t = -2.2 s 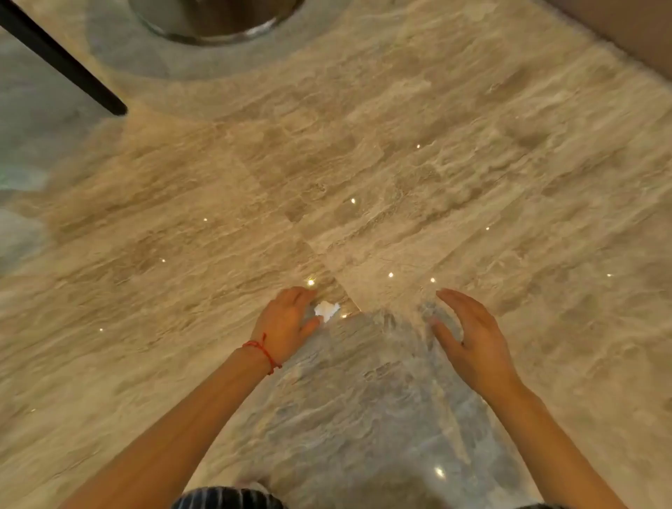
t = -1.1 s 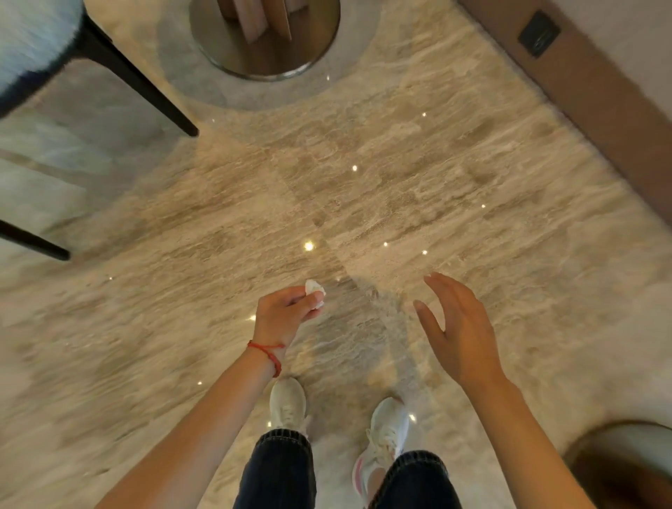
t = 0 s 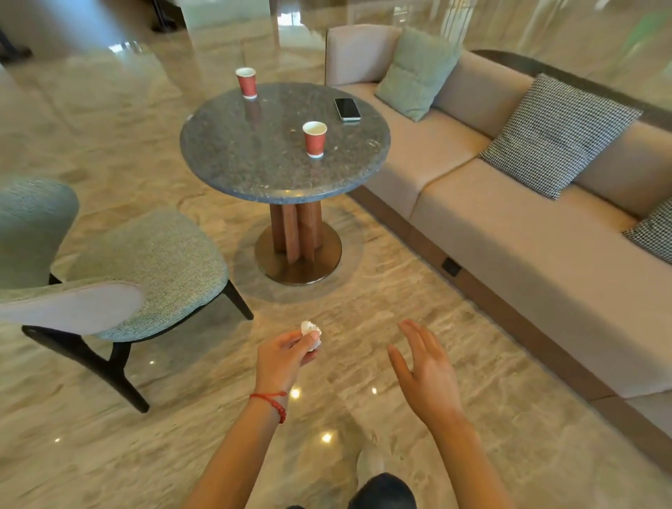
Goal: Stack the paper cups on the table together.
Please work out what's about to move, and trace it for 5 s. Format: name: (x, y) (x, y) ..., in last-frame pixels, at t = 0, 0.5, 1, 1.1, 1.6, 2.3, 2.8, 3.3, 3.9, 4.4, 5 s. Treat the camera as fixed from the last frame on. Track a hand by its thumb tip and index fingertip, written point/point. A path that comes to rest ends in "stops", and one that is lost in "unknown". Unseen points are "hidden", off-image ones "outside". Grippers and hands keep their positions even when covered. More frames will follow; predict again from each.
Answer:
crumpled white paper: (311, 334) (330, 223) (303, 159) (298, 148) (287, 149) (284, 150) (261, 171) (211, 257) (101, 463) outside outside
red paper cup: (315, 140) (315, 140) (315, 140) (315, 140) (315, 140) (310, 133) (284, 147) (224, 209) (90, 353) outside outside
left hand: (316, 331)/(316, 329) (333, 222)/(333, 222) (307, 160)/(307, 158) (301, 149)/(301, 148) (289, 150)/(289, 147) (286, 150)/(288, 149) (263, 170)/(264, 169) (212, 255)/(216, 251) (98, 457)/(103, 453) outside outside
right hand: (390, 346)/(397, 320) (390, 227)/(394, 214) (350, 157)/(355, 148) (340, 148)/(346, 139) (318, 152)/(332, 140) (305, 144)/(309, 126) (283, 150)/(278, 140) (230, 219)/(213, 208) (99, 362)/(78, 358) outside outside

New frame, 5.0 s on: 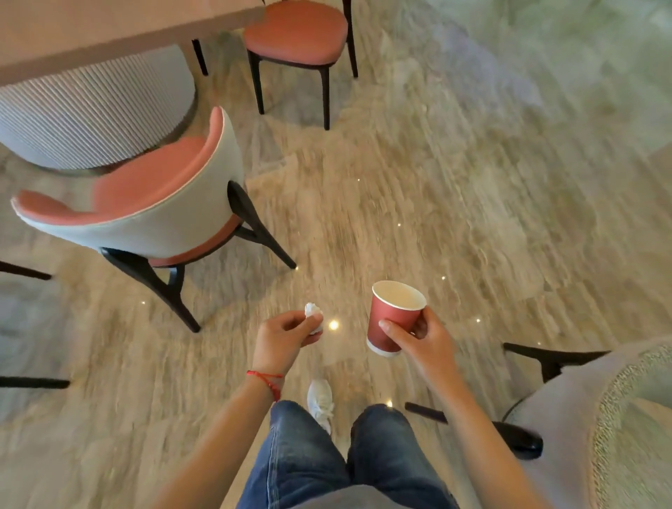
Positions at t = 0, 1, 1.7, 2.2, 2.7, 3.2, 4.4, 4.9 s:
crumpled white paper: (314, 316) (493, 129) (635, 92) outside outside outside outside outside
red paper cup: (394, 316) (558, 168) outside outside outside outside outside outside
left hand: (318, 314)/(321, 320) (497, 132)/(494, 136) (638, 94)/(634, 96) outside outside outside outside outside
right hand: (379, 327)/(399, 300) (544, 168)/(568, 167) outside outside outside outside outside outside

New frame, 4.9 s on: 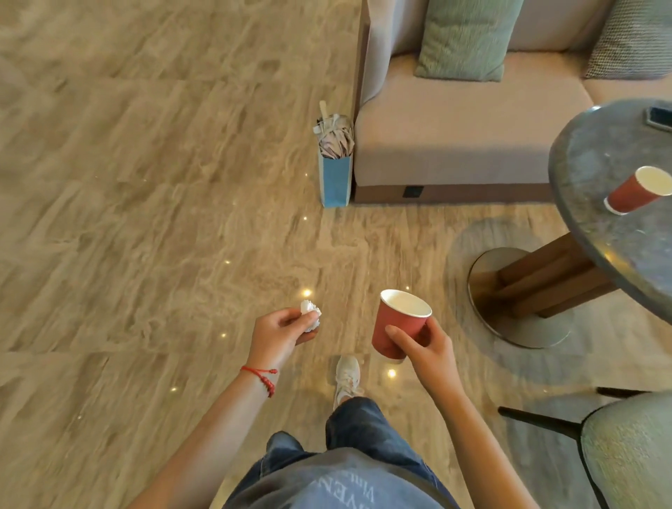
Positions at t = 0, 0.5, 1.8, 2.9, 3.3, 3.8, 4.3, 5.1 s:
crumpled white paper: (311, 314) (390, 196) (607, 142) (614, 134) (617, 142) (653, 216) (633, 419) outside
red paper cup: (399, 323) (453, 225) outside (642, 192) (645, 196) (662, 275) (572, 467) outside
red paper cup: (637, 190) (637, 190) (637, 190) (633, 192) (631, 194) (645, 264) (561, 442) outside
left hand: (317, 311)/(317, 314) (396, 198)/(395, 199) (611, 144)/(611, 146) (618, 137)/(614, 140) (620, 146)/(620, 146) (653, 222)/(650, 220) (631, 428)/(625, 422) outside
right hand: (387, 329)/(401, 309) (441, 226)/(457, 215) (663, 175)/outside (608, 185)/(663, 192) (616, 185)/(657, 200) (638, 250)/(664, 280) (559, 422)/(579, 474) outside

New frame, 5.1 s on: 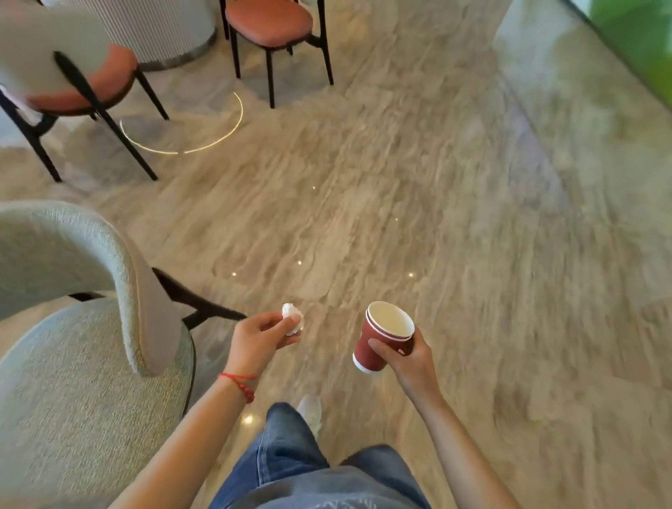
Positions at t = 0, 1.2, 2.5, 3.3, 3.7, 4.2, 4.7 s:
crumpled white paper: (292, 317) (285, 60) (64, 43) outside outside outside outside
red paper cup: (386, 326) (353, 45) (92, 8) outside outside outside outside
red paper cup: (378, 343) (350, 55) (100, 12) outside outside outside outside
left hand: (297, 313)/(298, 318) (287, 58)/(290, 60) (64, 41)/(66, 41) outside outside outside outside
right hand: (368, 343)/(385, 319) (344, 56)/(349, 46) (101, 20)/(89, 9) outside outside outside outside

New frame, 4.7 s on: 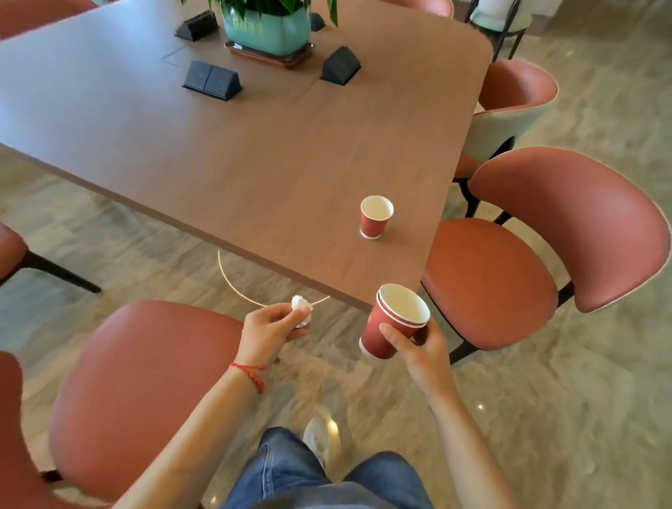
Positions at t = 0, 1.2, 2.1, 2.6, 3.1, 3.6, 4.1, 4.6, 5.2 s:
crumpled white paper: (301, 309) (326, 201) (321, 203) (300, 222) (228, 337) outside outside hidden hidden
red paper cup: (400, 310) (387, 173) (374, 207) (348, 204) (269, 272) outside outside hidden hidden
red paper cup: (390, 326) (383, 184) (374, 213) (350, 213) (277, 283) outside outside outside hidden
red paper cup: (375, 217) (375, 217) (375, 217) (350, 220) (282, 293) outside outside outside hidden
left hand: (309, 305)/(311, 318) (329, 199)/(334, 202) (325, 201)/(327, 201) (303, 219)/(308, 222) (230, 329)/(233, 330) outside outside unknown
right hand: (380, 331)/(394, 309) (373, 188)/(389, 171) (360, 224)/(375, 202) (343, 228)/(349, 203) (279, 304)/(268, 271) outside outside unknown

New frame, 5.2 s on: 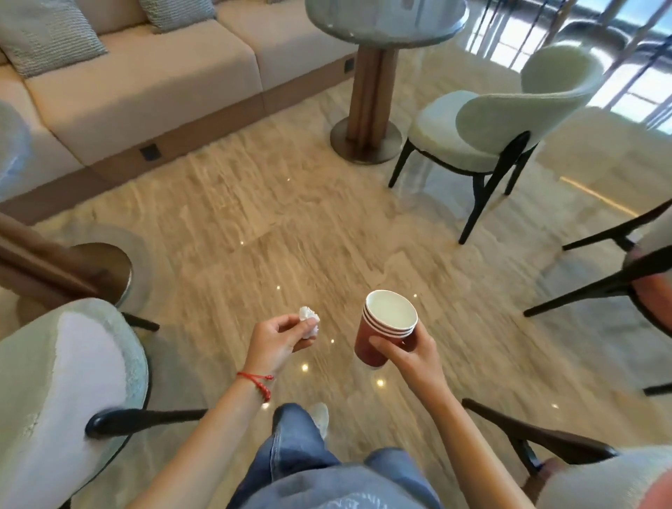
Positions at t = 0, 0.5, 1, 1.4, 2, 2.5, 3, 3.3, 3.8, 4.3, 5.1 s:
crumpled white paper: (309, 320) (404, 249) (547, 206) (599, 151) (654, 92) outside outside (664, 4) outside outside outside
red paper cup: (390, 314) (478, 278) (623, 231) (664, 175) outside outside outside outside outside outside outside
red paper cup: (384, 329) (468, 286) (612, 237) (653, 180) outside outside outside outside outside outside outside
red paper cup: (377, 343) (455, 296) (597, 245) (639, 186) outside outside outside outside outside outside outside
left hand: (316, 319)/(315, 324) (410, 252)/(409, 254) (552, 208)/(552, 210) (603, 154)/(604, 155) (659, 93)/(659, 95) outside outside (664, 7)/(670, 3) outside outside outside
right hand: (370, 343)/(385, 313) (451, 293)/(474, 276) (592, 239)/(619, 229) (635, 181)/(660, 174) outside outside outside outside outside outside outside

